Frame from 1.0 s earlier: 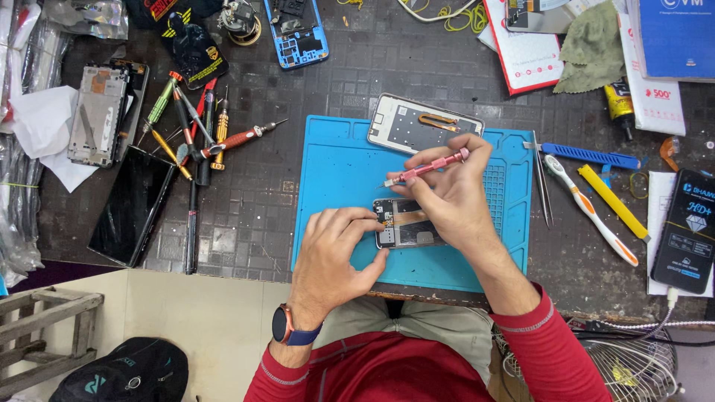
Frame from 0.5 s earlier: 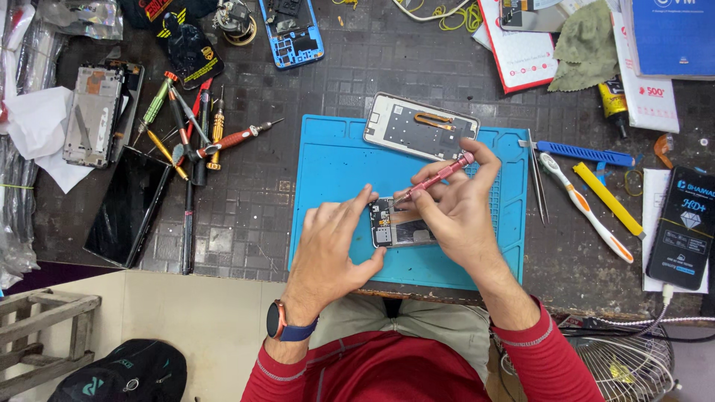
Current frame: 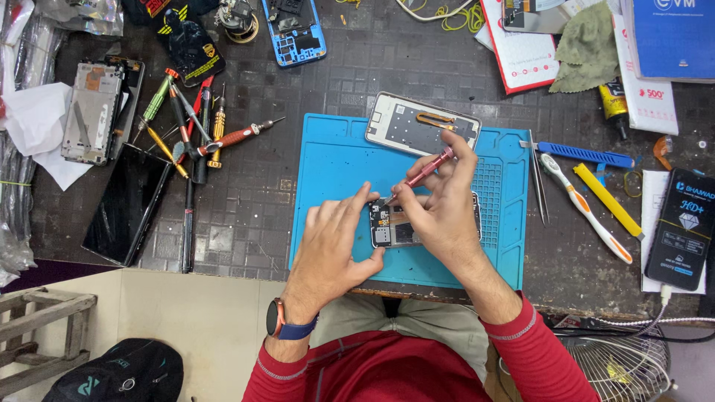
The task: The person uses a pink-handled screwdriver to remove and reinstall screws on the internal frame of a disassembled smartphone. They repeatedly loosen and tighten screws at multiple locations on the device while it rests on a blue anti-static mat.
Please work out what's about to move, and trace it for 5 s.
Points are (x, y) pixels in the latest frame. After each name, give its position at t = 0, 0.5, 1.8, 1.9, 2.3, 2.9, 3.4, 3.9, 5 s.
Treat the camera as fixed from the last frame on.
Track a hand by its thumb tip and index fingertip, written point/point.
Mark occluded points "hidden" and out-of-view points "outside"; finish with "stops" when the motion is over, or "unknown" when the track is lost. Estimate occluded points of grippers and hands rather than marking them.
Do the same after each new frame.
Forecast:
pink-handled screwdriver: (423, 173) (421, 173) (414, 185) (406, 191) hidden hidden hidden hidden (465, 141)
left hand: (379, 253)/(366, 184) (379, 253)/(366, 184) (379, 253)/(369, 186) (380, 253)/(369, 186) (379, 254)/(367, 194) (378, 252)/(370, 196) (376, 252)/(364, 186) (378, 247)/(360, 173) (374, 249)/(354, 175)
right hand: (402, 188)/(442, 134) (400, 186)/(439, 134) (392, 198)/(429, 150) (386, 204)/(417, 160) (376, 221)/(372, 183) (379, 209)/(397, 194) (379, 203)/(401, 189) (386, 199)/(395, 178) (472, 135)/(492, 120)

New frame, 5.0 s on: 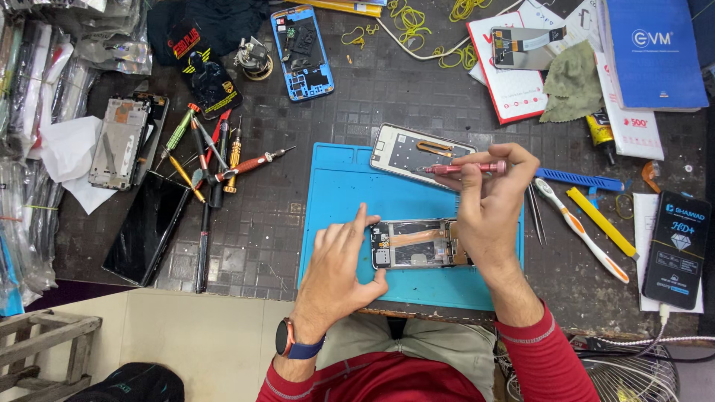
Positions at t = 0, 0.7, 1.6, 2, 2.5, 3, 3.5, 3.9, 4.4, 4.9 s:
pink-handled screwdriver: (465, 169) (461, 161) (521, 241) (447, 239) (441, 229) (536, 257) (537, 257) (534, 260) stops
left hand: (380, 272)/(361, 202) (380, 271)/(366, 206) (382, 270)/(369, 204) (381, 272)/(370, 206) (383, 271)/(376, 211) stops
right hand: (471, 163)/(489, 149) (464, 156)/(476, 148) (505, 237)/(550, 229) (429, 243)/(466, 226) (422, 232)/(459, 216) (521, 252)/(570, 250) (520, 249)/(566, 251) (515, 249)/(563, 252) (512, 250)/(558, 251) (510, 252)/(558, 260)

